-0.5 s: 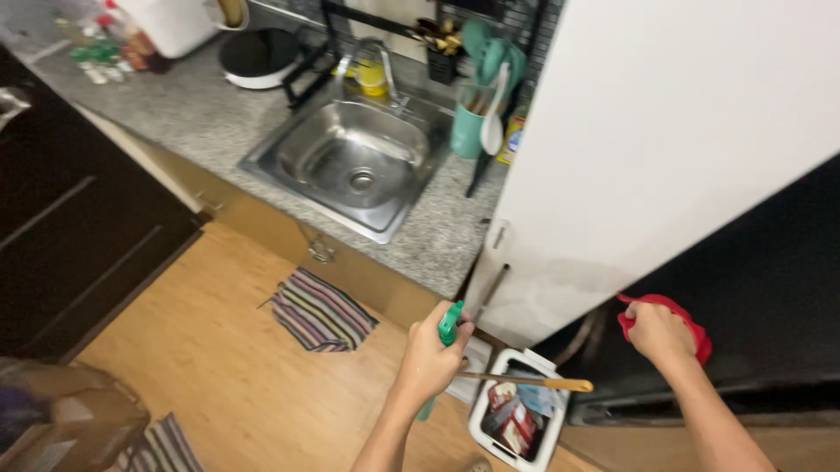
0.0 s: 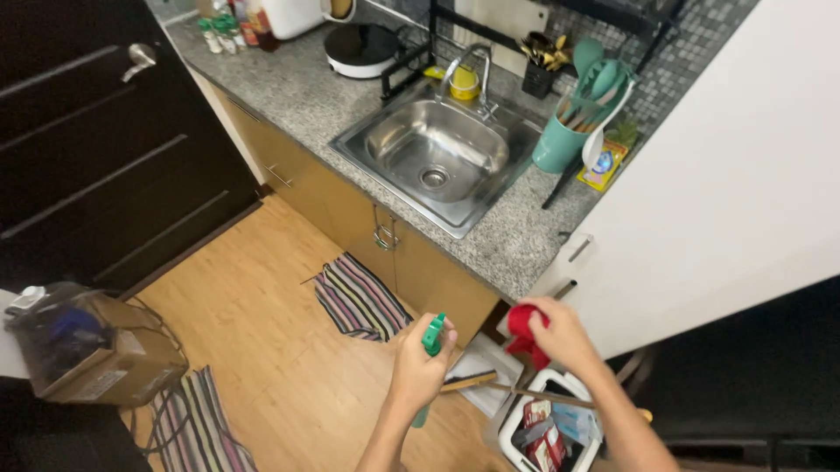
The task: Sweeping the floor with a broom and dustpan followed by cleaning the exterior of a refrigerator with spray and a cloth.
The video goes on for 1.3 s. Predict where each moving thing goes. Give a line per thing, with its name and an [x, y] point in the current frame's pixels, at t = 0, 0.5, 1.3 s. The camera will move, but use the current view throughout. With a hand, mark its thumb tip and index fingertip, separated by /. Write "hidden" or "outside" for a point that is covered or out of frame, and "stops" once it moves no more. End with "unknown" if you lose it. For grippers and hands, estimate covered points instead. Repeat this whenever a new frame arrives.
green spray bottle: [429, 359] [466, 338] [487, 312]
red cloth: [525, 330] [540, 284] [514, 240]
left hand: [453, 329]/[448, 328] [486, 307]/[476, 309] [506, 286]/[496, 285]
right hand: [536, 313]/[525, 299] [538, 282]/[543, 263] [519, 246]/[513, 228]

